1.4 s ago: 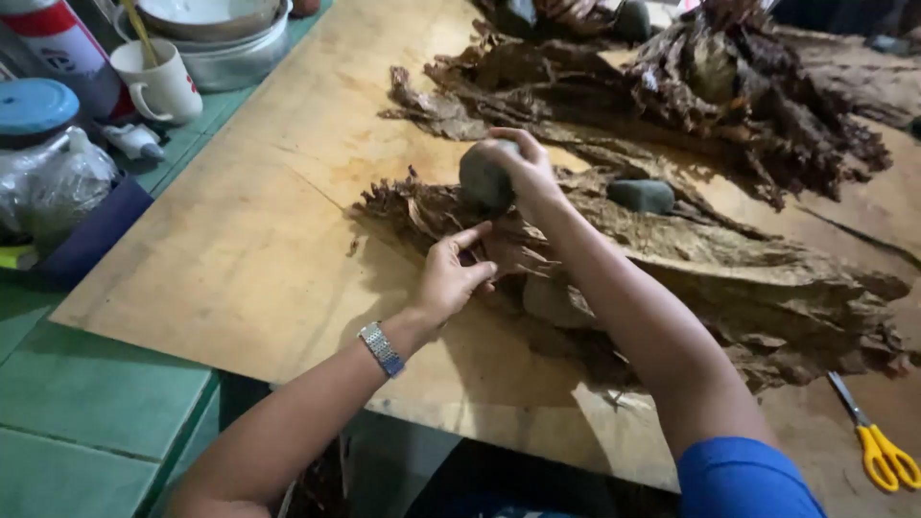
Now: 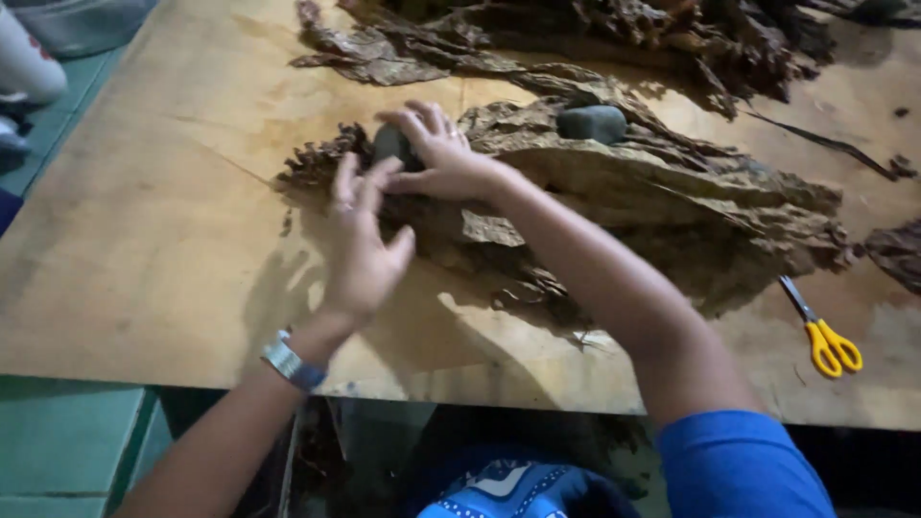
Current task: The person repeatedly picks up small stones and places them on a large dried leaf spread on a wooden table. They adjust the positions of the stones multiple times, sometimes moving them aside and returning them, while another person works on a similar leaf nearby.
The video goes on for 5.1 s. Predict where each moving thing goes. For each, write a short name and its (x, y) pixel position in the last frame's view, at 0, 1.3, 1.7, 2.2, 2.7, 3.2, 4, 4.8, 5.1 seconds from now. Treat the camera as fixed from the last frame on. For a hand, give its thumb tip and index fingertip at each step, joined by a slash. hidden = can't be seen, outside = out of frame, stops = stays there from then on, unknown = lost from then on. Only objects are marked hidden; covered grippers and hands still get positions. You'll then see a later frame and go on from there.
flat dark oblong stone: hidden (592, 250) (592, 250) (582, 250) (567, 251) (661, 276) (562, 251) (565, 262) (565, 262)
angular gray stone: (591, 124) (591, 124) (591, 124) (591, 124) (591, 124) (591, 124) (591, 124) (605, 54) (635, 40)
broad dried tobacco leaf: (604, 180) (584, 139) (570, 175) (582, 160) (584, 171) (564, 188) (567, 166) (559, 196) (559, 192)
left hand: (410, 233)/(395, 161) (524, 224)/(553, 208) (514, 259)/(559, 240) (537, 212)/(563, 205) (522, 260)/(564, 205) (537, 284)/(560, 268) (532, 264)/(557, 255) (560, 107)/(557, 118) (543, 95)/(555, 99)
right hand: (380, 194)/(379, 116) (694, 96)/(677, 78) (682, 234)/(661, 208) (581, 267)/(612, 225) (544, 277)/(568, 232) (672, 298)/(659, 232) (544, 292)/(551, 225) (589, 84)/(608, 32) (610, 61)/(655, 2)

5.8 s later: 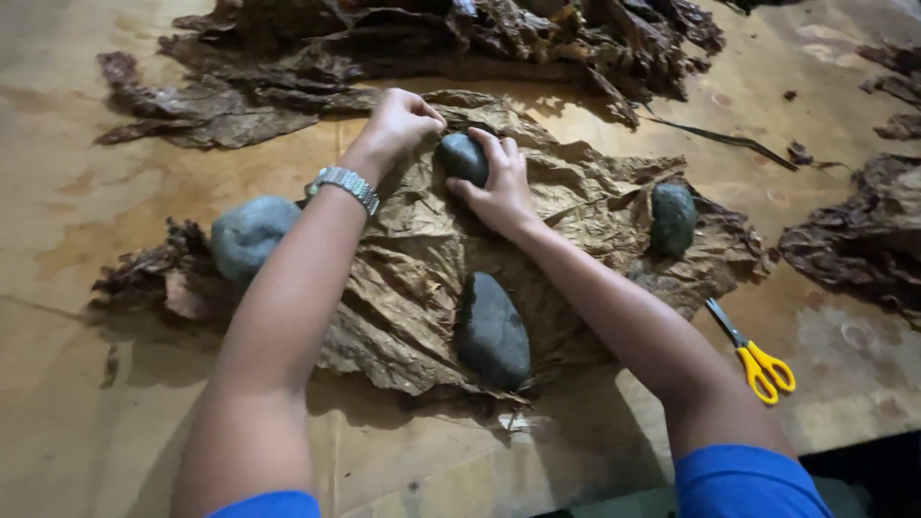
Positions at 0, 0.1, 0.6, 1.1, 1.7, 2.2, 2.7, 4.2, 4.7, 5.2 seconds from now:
large round gray stone: (256, 240) (256, 240) (256, 240) (256, 240) (256, 240) (256, 240) (253, 251) (275, 252) stops
angular gray stone: (463, 158) (461, 159) (465, 153) (465, 158) (489, 167) stops
small dark speckled stone: (671, 219) (671, 219) (671, 219) (671, 219) (671, 219) (671, 219) (671, 219) (694, 211) (758, 198) (669, 195)
broad dried tobacco leaf: (472, 248) (471, 248) (469, 246) (465, 238) (460, 237) (451, 250) (446, 251) (492, 263) (499, 261) (489, 258)
left hand: (443, 128)/(446, 127) (442, 131)/(427, 142) (426, 129)/(399, 154) (360, 129)/(370, 142) (372, 130)/(359, 144) (328, 172)/(320, 182) (285, 301)/(269, 203) (630, 245)/(633, 205) (647, 276)/(659, 252) (615, 245)/(624, 241)
right hand: (450, 183)/(470, 130) (451, 182)/(467, 133) (450, 164)/(473, 137) (456, 181)/(469, 128) (409, 167)/(406, 134) (339, 221)/(326, 179) (315, 229)/(314, 200) (684, 211)/(715, 180) (754, 197)/(795, 159) (644, 208)/(691, 159)

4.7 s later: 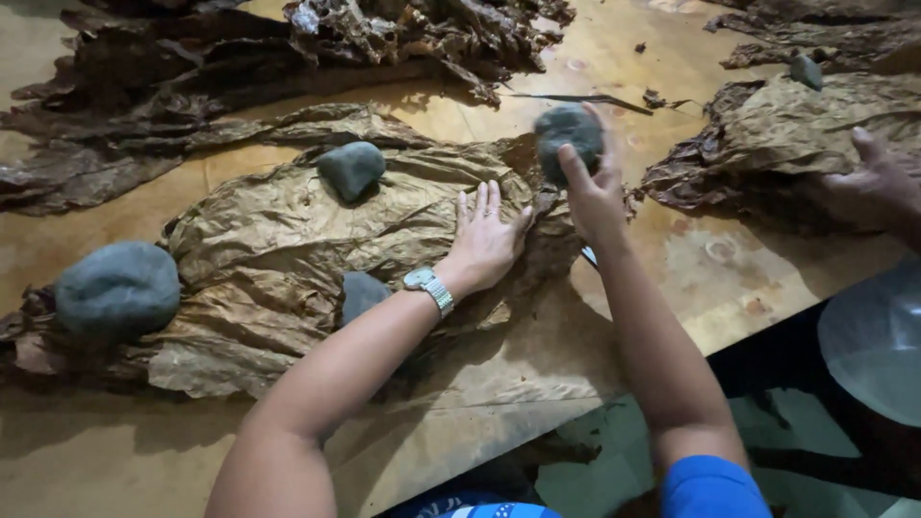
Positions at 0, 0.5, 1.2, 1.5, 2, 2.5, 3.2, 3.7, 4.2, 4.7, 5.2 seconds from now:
flat dark oblong stone: (368, 314) (368, 314) (368, 314) (368, 314) (368, 314) (368, 314) (367, 316) (377, 344) (389, 344) stops
small dark speckled stone: (568, 142) (516, 158) (506, 164) (516, 159) stops
long dried tobacco leaf: (302, 127) (302, 127) (302, 127) (302, 127) (302, 127) (302, 127) (302, 127) (302, 127) (320, 128) (284, 92) (320, 268)
left hand: (521, 236)/(529, 212) (489, 215)/(498, 210) (453, 132)/(457, 130) (425, 244)/(432, 216) (341, 403)/(333, 324) (242, 379)/(249, 339) (311, 384)/(288, 317) (354, 232)/(337, 190) (353, 233)/(332, 189) (359, 229)/(333, 186) (316, 218)/(296, 175)
right hand: (559, 142)/(587, 101) (497, 175)/(524, 121) (491, 191)/(507, 132) (502, 184)/(531, 122) (436, 290)/(419, 230) (458, 328)/(429, 257) (351, 359)/(328, 291) (356, 409)/(352, 314) (410, 126)/(426, 115) (409, 123)/(409, 102) (336, 386)/(314, 358)

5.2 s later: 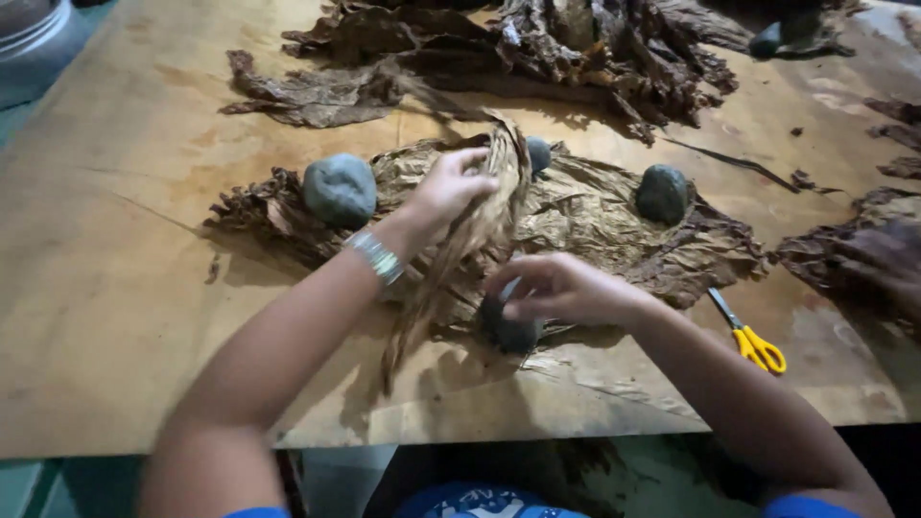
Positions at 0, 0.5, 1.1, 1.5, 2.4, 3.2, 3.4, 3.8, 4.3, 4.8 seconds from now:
long dried tobacco leaf: (472, 230) (407, 265) (335, 303) (373, 327) (420, 277) (412, 306) (411, 309) (464, 281) (473, 289) (486, 264)
left hand: (499, 184)/(488, 147) (380, 320)/(392, 258) (494, 169)/(481, 158) (559, 234)/(559, 231) (461, 188)/(457, 138) (609, 215)/(610, 178) (590, 183)/(587, 184) (567, 159)/(569, 158) (611, 209)/(611, 207) (595, 165)/(597, 157)
right hand: (503, 314)/(485, 288) (525, 215)/(527, 197) (533, 203)/(526, 192) (557, 215)/(559, 201) (549, 253)/(554, 226) (578, 227)/(595, 207) (584, 219)/(598, 215) (577, 226)/(588, 206) (621, 212)/(637, 206) (626, 217)/(643, 187)

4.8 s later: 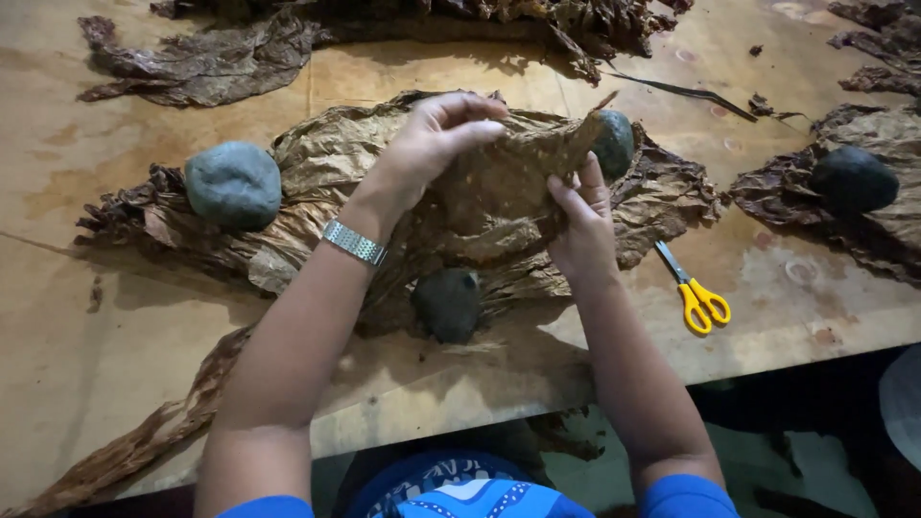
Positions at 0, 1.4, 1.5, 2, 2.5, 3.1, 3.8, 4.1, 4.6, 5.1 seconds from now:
long dried tobacco leaf: (403, 252) (416, 248) (413, 237) (403, 185) (446, 218) (407, 192) (439, 241) (450, 242) (447, 238) (437, 224)
left hand: (502, 131)/(506, 119) (390, 237)/(384, 229) (370, 228)/(368, 221) (358, 149)/(372, 136) (470, 167)/(452, 153) (375, 132)/(375, 141) (384, 126)/(395, 134) (443, 205)/(442, 194) (461, 199)/(457, 164) (432, 125)/(426, 131)
right hand: (553, 183)/(569, 146) (565, 170)/(566, 160) (568, 172)/(569, 163) (543, 191)/(568, 145) (609, 206)/(630, 187) (507, 196)/(508, 196) (512, 326)/(510, 315) (495, 227)/(498, 219) (477, 251)/(477, 191) (476, 249)/(468, 201)

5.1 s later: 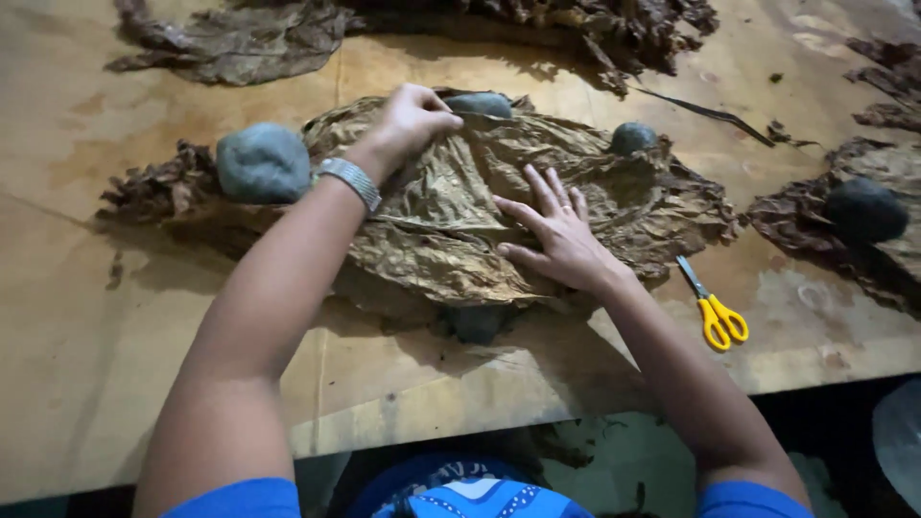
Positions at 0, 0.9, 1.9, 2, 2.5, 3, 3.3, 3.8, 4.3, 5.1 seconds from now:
large round gray stone: (263, 164) (263, 164) (263, 164) (263, 164) (263, 164) (263, 164) (246, 166) (277, 69) (250, 164) (259, 176)
long dried tobacco leaf: (460, 223) (441, 216) (444, 225) (443, 231) (433, 246) (429, 244) (420, 238) (414, 247) (443, 238) (453, 221)
left hand: (463, 123)/(455, 129) (395, 157)/(390, 161) (331, 247)/(311, 216) (314, 241)/(286, 210) (275, 213)/(258, 204) (253, 259)/(227, 213) (229, 256)/(213, 241) (220, 193)/(187, 144) (207, 191)/(159, 111) (203, 194)/(199, 169)
right hand: (500, 250)/(494, 202) (437, 223)/(438, 162) (325, 170)/(305, 153) (313, 175)/(300, 157) (314, 135)/(317, 149) (242, 156)/(247, 123) (197, 229)/(190, 152) (234, 69)/(245, 9) (207, 192)/(213, 130) (229, 234)/(201, 170)

